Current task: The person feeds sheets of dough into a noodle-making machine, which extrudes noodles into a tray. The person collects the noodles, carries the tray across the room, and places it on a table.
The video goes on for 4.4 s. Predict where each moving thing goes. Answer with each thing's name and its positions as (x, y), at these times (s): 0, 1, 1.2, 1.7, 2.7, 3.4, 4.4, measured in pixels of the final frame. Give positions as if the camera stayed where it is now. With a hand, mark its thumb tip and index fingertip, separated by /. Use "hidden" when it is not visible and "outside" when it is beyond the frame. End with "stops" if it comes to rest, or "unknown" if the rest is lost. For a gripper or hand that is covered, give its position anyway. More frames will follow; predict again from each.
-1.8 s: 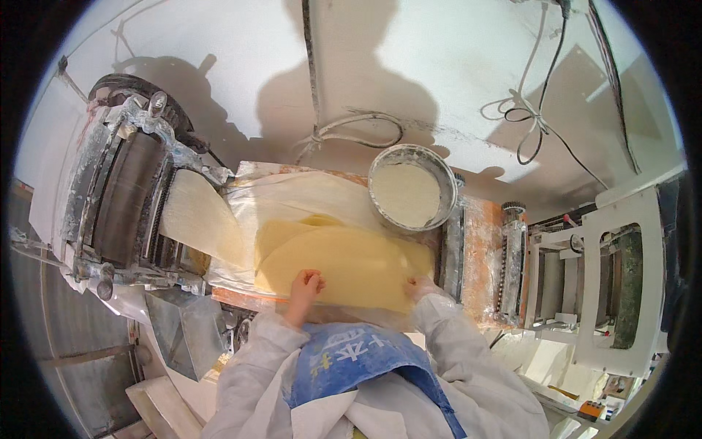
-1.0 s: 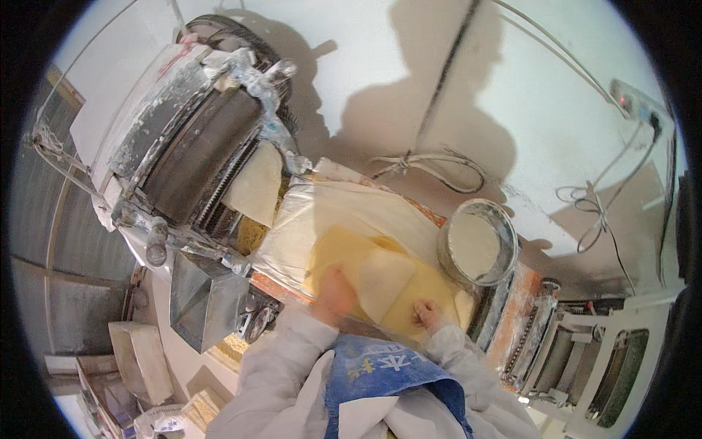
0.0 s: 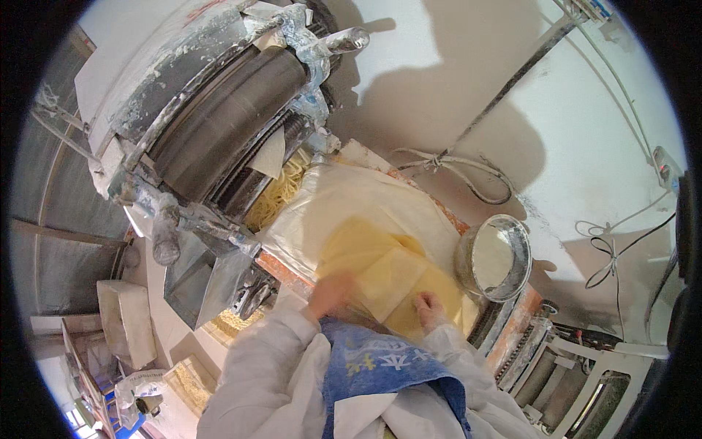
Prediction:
yellow dough sheet: (378, 280) (294, 209) (296, 206) (278, 203) (258, 181) (258, 181) hidden
left hand: (345, 281)/(349, 273) (276, 179)/(276, 169) (278, 184)/(274, 173) (291, 251)/(282, 243) (388, 304)/(389, 300) (386, 322)/(386, 314) (381, 287)/(399, 288)
right hand: (416, 299)/(417, 297) (422, 304)/(425, 306) (422, 305)/(426, 308) (446, 321)/(447, 319) (448, 325)/(448, 325) (452, 317)/(457, 313) (415, 289)/(404, 282)

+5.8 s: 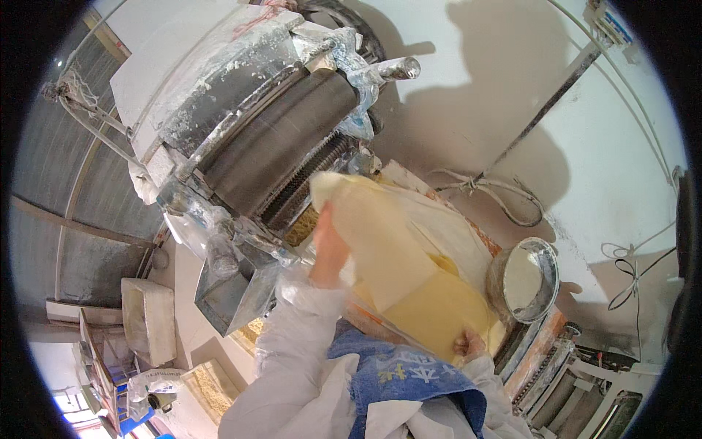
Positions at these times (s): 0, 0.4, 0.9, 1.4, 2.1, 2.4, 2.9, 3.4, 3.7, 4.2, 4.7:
yellow dough sheet: (373, 236) (342, 224) (309, 218) (286, 214) (286, 214) (286, 214) (286, 214) hidden hidden hidden hidden
yellow dough sheet: hidden (426, 305) (426, 305) (441, 310) (412, 260) (371, 225) (361, 212) (365, 212) (446, 259) stops
left hand: (333, 206)/(343, 198) (306, 189)/(321, 180) (338, 272)/(334, 264) (439, 350)/(443, 337) (379, 216)/(395, 215) (335, 175)/(342, 172) (321, 173)/(332, 170) (349, 262)/(345, 255) (412, 292)/(414, 289) (428, 321)/(428, 319) (425, 323)/(425, 321)
right hand: (469, 328)/(462, 333) (473, 333)/(469, 341) (466, 363)/(467, 366) (465, 361)/(469, 358) (444, 334)/(454, 336) (447, 339)/(460, 338) (445, 338)/(459, 339) (470, 349)/(475, 349) (462, 357)/(467, 354) (467, 351)/(466, 350) (471, 340)/(472, 340)

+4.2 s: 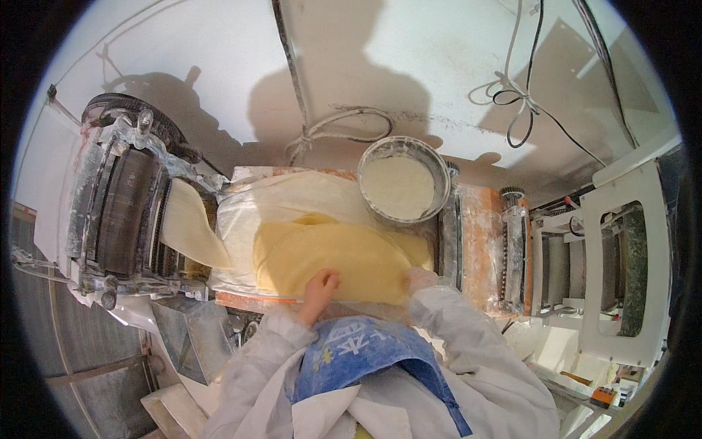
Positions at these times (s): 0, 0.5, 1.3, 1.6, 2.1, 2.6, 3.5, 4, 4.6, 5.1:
yellow dough sheet: (346, 261) (341, 261) (311, 246) (227, 233) (177, 228) (192, 233) (192, 250) (192, 250) (192, 250) hidden
yellow dough sheet: hidden hidden hidden hidden (319, 261) (319, 261) (343, 263) (339, 264) (333, 265) (340, 265)
left hand: (334, 277)/(337, 275) (334, 280)/(337, 279) (322, 254)/(329, 250) (220, 214)/(223, 208) (191, 216)/(191, 214) (193, 221)/(194, 220) (320, 276)/(324, 274) (375, 294)/(377, 282) (363, 285)/(370, 289) (352, 283)/(363, 282)
right hand: (406, 281)/(407, 281) (407, 269)/(411, 268) (360, 225)/(357, 235) (369, 277)/(373, 284) (369, 275)/(373, 281) (368, 275)/(371, 282) (409, 286)/(416, 279) (382, 275)/(386, 272) (371, 280)/(374, 271) (396, 286)/(403, 278)

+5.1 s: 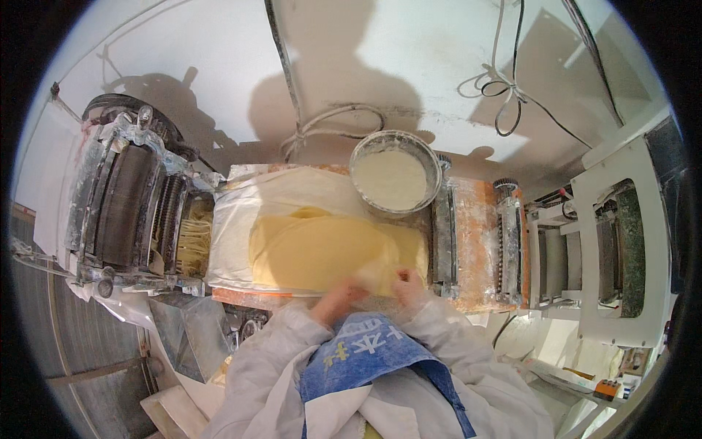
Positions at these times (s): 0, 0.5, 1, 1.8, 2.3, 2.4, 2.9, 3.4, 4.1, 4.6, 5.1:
yellow dough sheet: (335, 258) (310, 254) (302, 254) (220, 248) (197, 245) (170, 247) (170, 247) (170, 247) (170, 247) hidden hidden
yellow dough sheet: hidden hidden hidden (355, 257) (323, 252) (314, 254) (251, 222) (235, 223) (215, 215) (173, 216) (173, 216)
yellow dough sheet: hidden hidden hidden hidden hidden hidden hidden hidden hidden (252, 235) (306, 247)
left hand: (347, 275)/(358, 275) (276, 265)/(281, 264) (278, 262)/(278, 257) (176, 238)/(177, 234) (214, 250)/(200, 242) (282, 264)/(261, 237) (212, 210)/(223, 201) (217, 213)/(227, 206) (195, 212)/(198, 206) (344, 295)/(343, 252) (295, 265)/(313, 261)
right hand: (390, 278)/(397, 270) (416, 274)/(418, 273) (388, 280)/(392, 282) (395, 284)/(400, 285) (374, 273)/(376, 268) (352, 258)/(352, 252) (345, 251)/(347, 252) (277, 217)/(276, 229) (345, 265)/(357, 259) (347, 254)/(351, 246) (364, 249)/(365, 249)

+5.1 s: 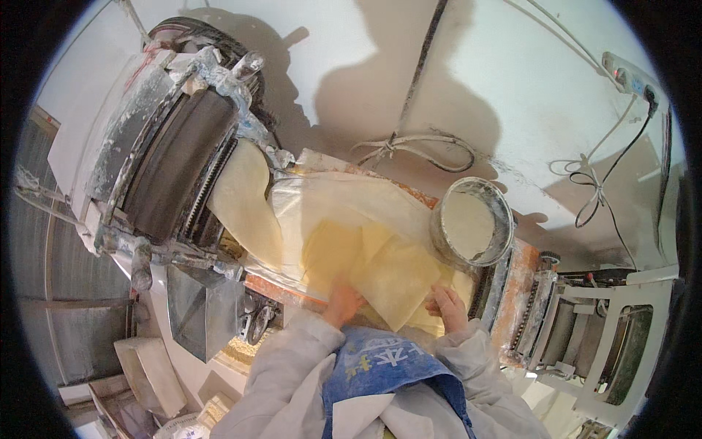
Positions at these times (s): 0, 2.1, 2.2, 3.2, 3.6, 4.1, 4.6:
yellow dough sheet: (389, 277) (266, 193) (268, 196) (231, 202) (231, 202) (231, 202) hidden
yellow dough sheet: hidden (366, 270) (376, 271) (394, 276) (404, 284) (306, 224) (258, 173)
left hand: (348, 277)/(365, 277) (277, 244)/(273, 236) (287, 250)/(284, 242) (388, 303)/(388, 299) (407, 302)/(411, 287) (294, 214)/(297, 211) (249, 173)/(250, 168)
right hand: (435, 289)/(430, 286) (436, 271)/(442, 264) (443, 283)/(448, 277) (434, 315)/(438, 319) (420, 285)/(411, 290) (394, 251)/(395, 253) (454, 286)/(456, 285)

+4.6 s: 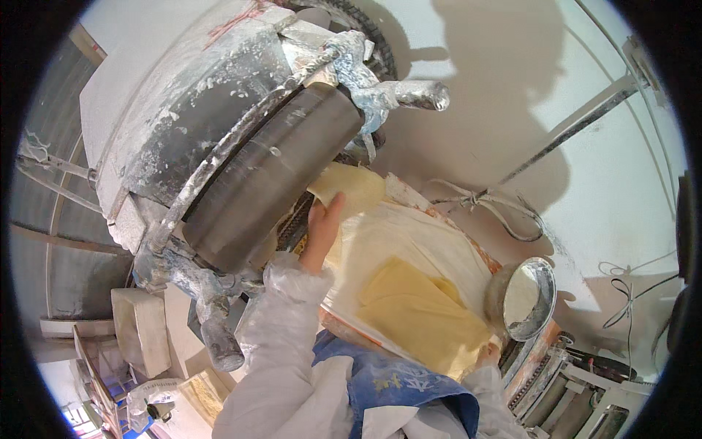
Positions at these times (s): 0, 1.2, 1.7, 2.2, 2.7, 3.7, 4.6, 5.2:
yellow dough sheet: (347, 195) (328, 194) (328, 194) (328, 194) (328, 194) hidden hidden hidden
yellow dough sheet: (422, 318) (432, 322) (427, 311) (331, 268) (346, 262) (351, 240) (347, 237) (342, 247)
left hand: (341, 195)/(338, 186) (413, 338)/(416, 327) (399, 296)/(418, 289) (300, 250)/(302, 237) (354, 263)/(353, 249) (342, 201)/(335, 185) (328, 204)/(328, 197) (380, 315)/(379, 306)
right hand: (481, 343)/(483, 341) (457, 370)/(460, 366) (480, 304)/(470, 301) (435, 327)/(437, 329) (437, 328)/(437, 332) (428, 330)/(432, 329) (425, 328)/(432, 328) (461, 351)/(460, 352)

